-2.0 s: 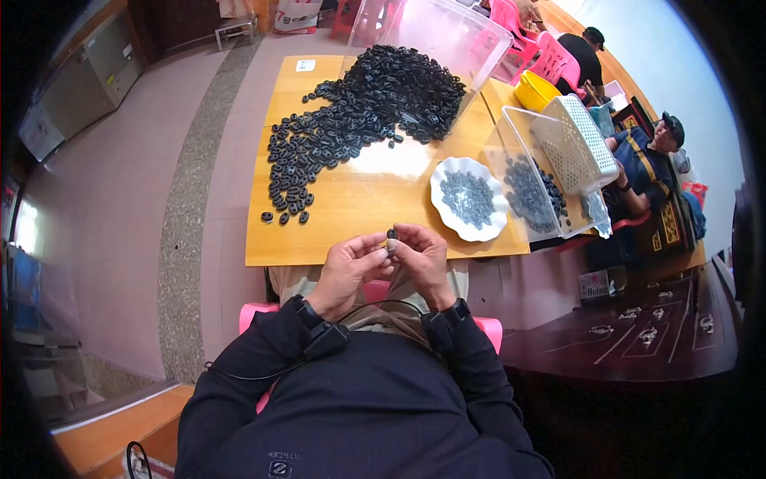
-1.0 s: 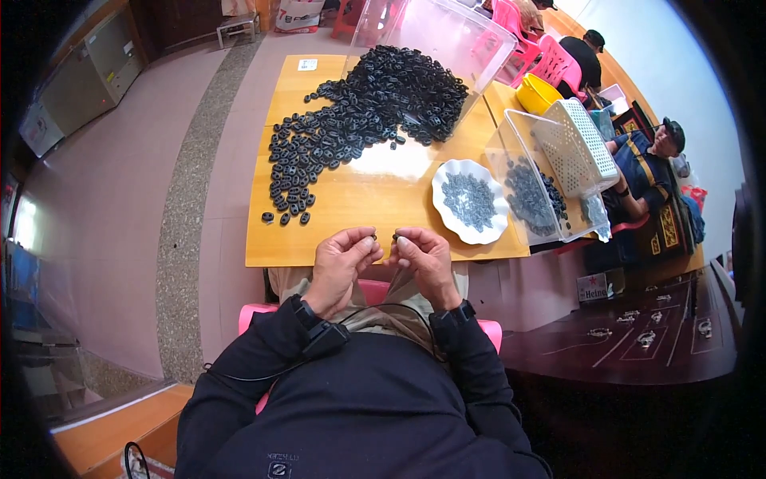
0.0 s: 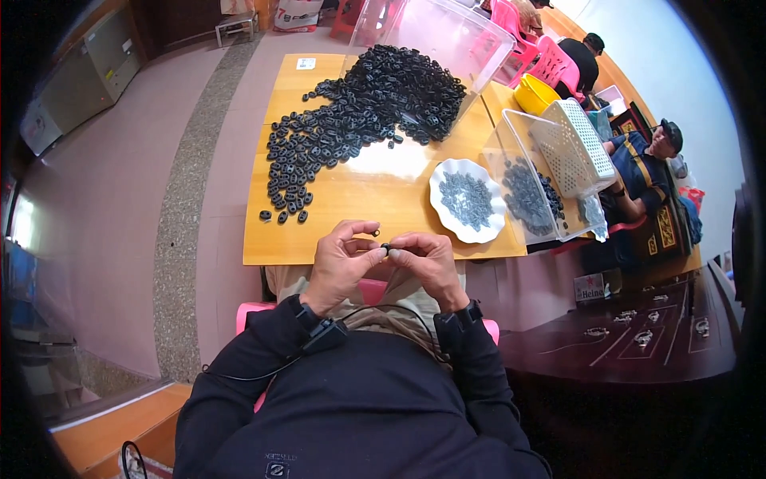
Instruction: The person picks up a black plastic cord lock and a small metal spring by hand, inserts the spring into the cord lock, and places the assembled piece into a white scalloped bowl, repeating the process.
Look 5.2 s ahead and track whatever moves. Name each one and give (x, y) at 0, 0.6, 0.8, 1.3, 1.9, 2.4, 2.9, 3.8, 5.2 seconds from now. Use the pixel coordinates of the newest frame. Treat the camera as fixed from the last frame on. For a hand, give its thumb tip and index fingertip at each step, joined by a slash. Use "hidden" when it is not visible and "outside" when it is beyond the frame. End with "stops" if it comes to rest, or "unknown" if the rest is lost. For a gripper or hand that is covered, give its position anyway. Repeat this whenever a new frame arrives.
black oval cord lock body: (385, 248) (389, 258) (389, 258) (389, 256) (370, 236) (375, 235) (372, 237) (384, 226) (379, 231)
small black cord lock plunger: (376, 232) (380, 238) (380, 237) (378, 236) (356, 221) (359, 222) (360, 223) (367, 229) hidden
left hand: (381, 251)/(376, 226) (384, 259)/(382, 232) (385, 259)/(383, 234) (383, 254)/(382, 230) (365, 236)/(357, 216) (369, 235)/(361, 217) (367, 230)/(361, 218) (367, 234)/(366, 229) (372, 239)/(371, 236)
right hand: (395, 252)/(392, 246) (398, 260)/(396, 252) (398, 261)/(402, 255) (400, 258)/(407, 252) (386, 189)/(389, 192) (380, 231)/(370, 232) (379, 239)/(374, 227) (391, 232)/(389, 224) (389, 235)/(383, 230)

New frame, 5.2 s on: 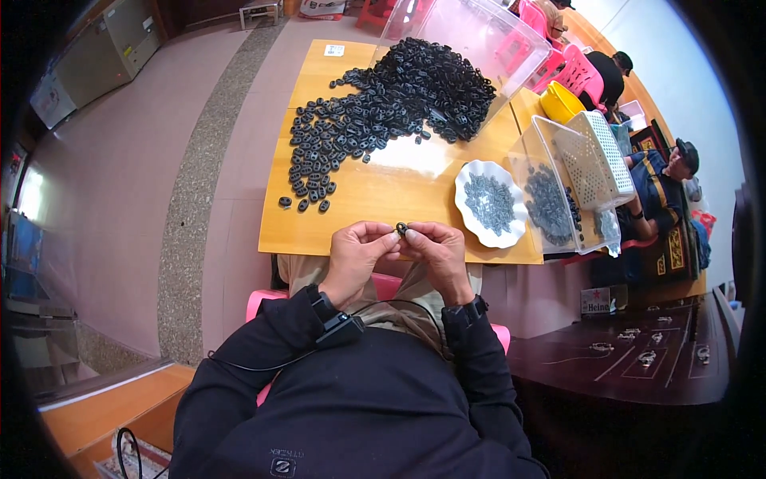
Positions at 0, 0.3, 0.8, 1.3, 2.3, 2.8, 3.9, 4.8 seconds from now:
black oval cord lock body: (401, 228) (400, 229) (400, 230) (402, 233) (406, 244) (407, 250) (544, 191) hidden
left hand: (394, 235)/(393, 231) (394, 236)/(395, 232) (395, 234)/(394, 230) (397, 238)/(398, 230) (407, 255)/(410, 240) (408, 257)/(410, 248) (399, 242)/(398, 235) (401, 242)/(400, 234)
right hand: (411, 232)/(405, 227) (410, 232)/(404, 228) (411, 234)/(404, 229) (413, 238)/(407, 231) (419, 243)/(415, 241) (419, 252)/(416, 248) (546, 201)/(548, 194) (421, 148)/(425, 149)

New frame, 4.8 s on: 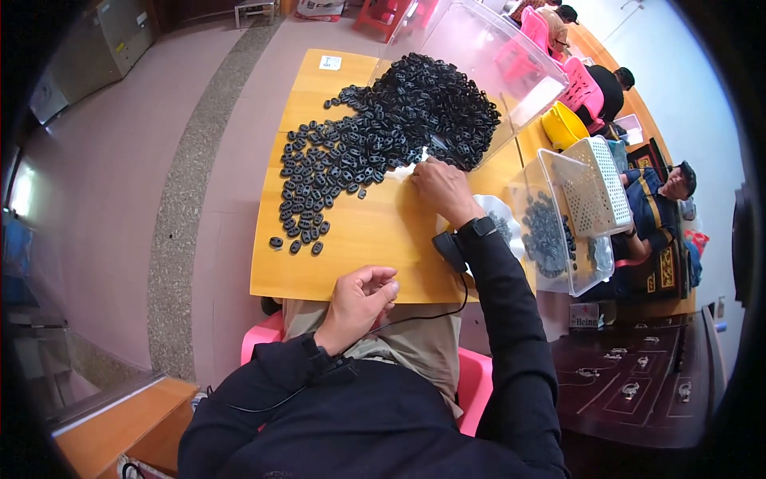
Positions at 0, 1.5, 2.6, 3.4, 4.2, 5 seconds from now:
small black cord lock plunger: hidden (394, 279) (396, 282) (408, 295) hidden hidden
small metal spring: hidden hidden (487, 244) (420, 284) hidden hidden
left hand: (395, 286)/(395, 275) (386, 280)/(392, 279) (388, 280)/(393, 281) (405, 295)/(405, 299) stops
right hand: (419, 178)/(423, 179) (477, 247)/(477, 247) (488, 247)/(490, 240) (421, 290)/(426, 279) (410, 293)/(411, 288) (407, 298)/(404, 299)

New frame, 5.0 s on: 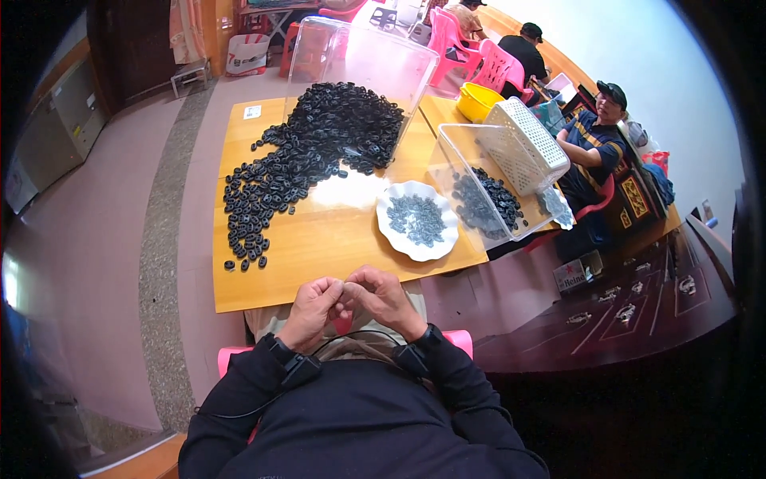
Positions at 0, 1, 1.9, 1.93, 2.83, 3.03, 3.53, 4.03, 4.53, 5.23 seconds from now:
right hand: (348, 286)/(348, 289) (399, 241)/(399, 235) (359, 275)/(357, 274) (359, 275)/(357, 275) (354, 280)/(351, 282) stops

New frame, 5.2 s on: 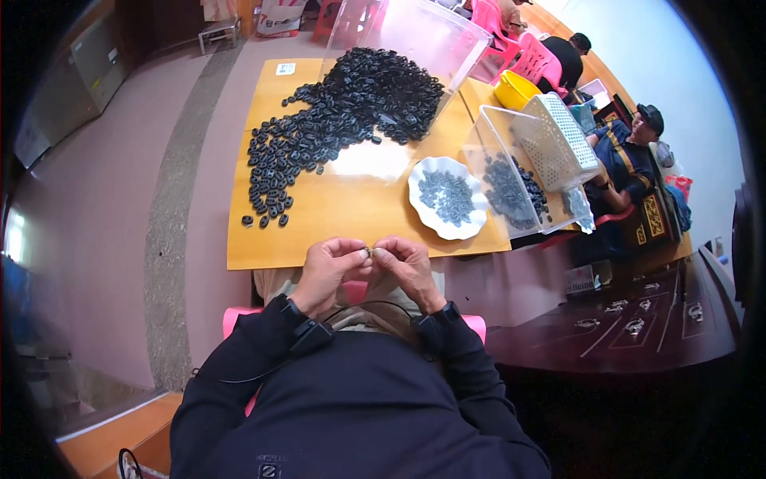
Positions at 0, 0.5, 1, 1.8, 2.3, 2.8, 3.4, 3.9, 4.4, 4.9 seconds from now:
small black cord lock plunger: (367, 250) (361, 244) (353, 237) stops
black oval cord lock body: hidden hidden (375, 141) (368, 190) (379, 220) stops
left hand: (363, 252)/(364, 248) (356, 245)/(357, 240) (349, 240)/(349, 236) (344, 235)/(344, 231) (343, 236)/(343, 230) unknown
right hand: (378, 252)/(375, 252) (386, 231)/(384, 232) (377, 155)/(379, 149) (368, 194)/(368, 194) (382, 227)/(378, 214) (382, 228)/(377, 217) (387, 222)/(378, 223) (385, 222)/(378, 224) (381, 230)/(377, 221) (379, 230)/(376, 222)

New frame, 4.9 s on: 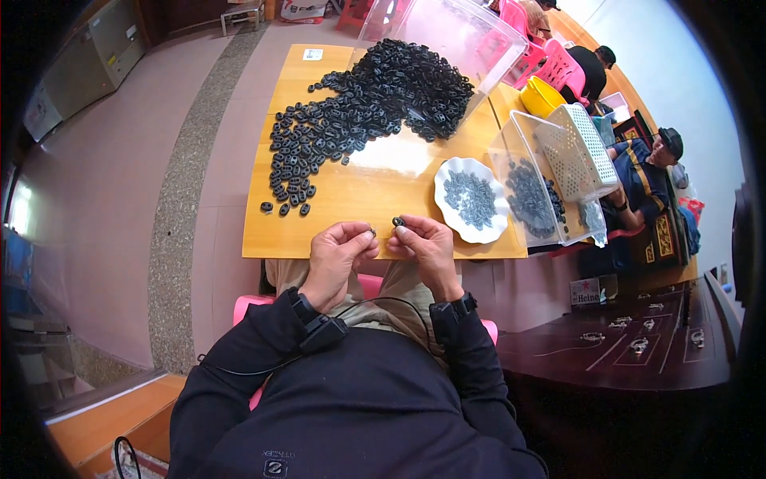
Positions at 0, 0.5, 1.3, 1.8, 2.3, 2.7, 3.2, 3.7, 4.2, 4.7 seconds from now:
black oval cord lock body: (397, 222) (394, 223) (389, 226) (387, 231) (383, 238) (379, 240) (378, 243) (376, 241) (385, 231) (386, 232)
right hand: (401, 228)/(398, 220) (396, 230)/(394, 223) (391, 231)/(389, 225) (390, 238)/(388, 230) (390, 243)/(386, 235) (383, 248)/(379, 238) (381, 248)/(377, 237) (382, 244)/(376, 239) (389, 236)/(381, 229) (391, 235)/(384, 230)

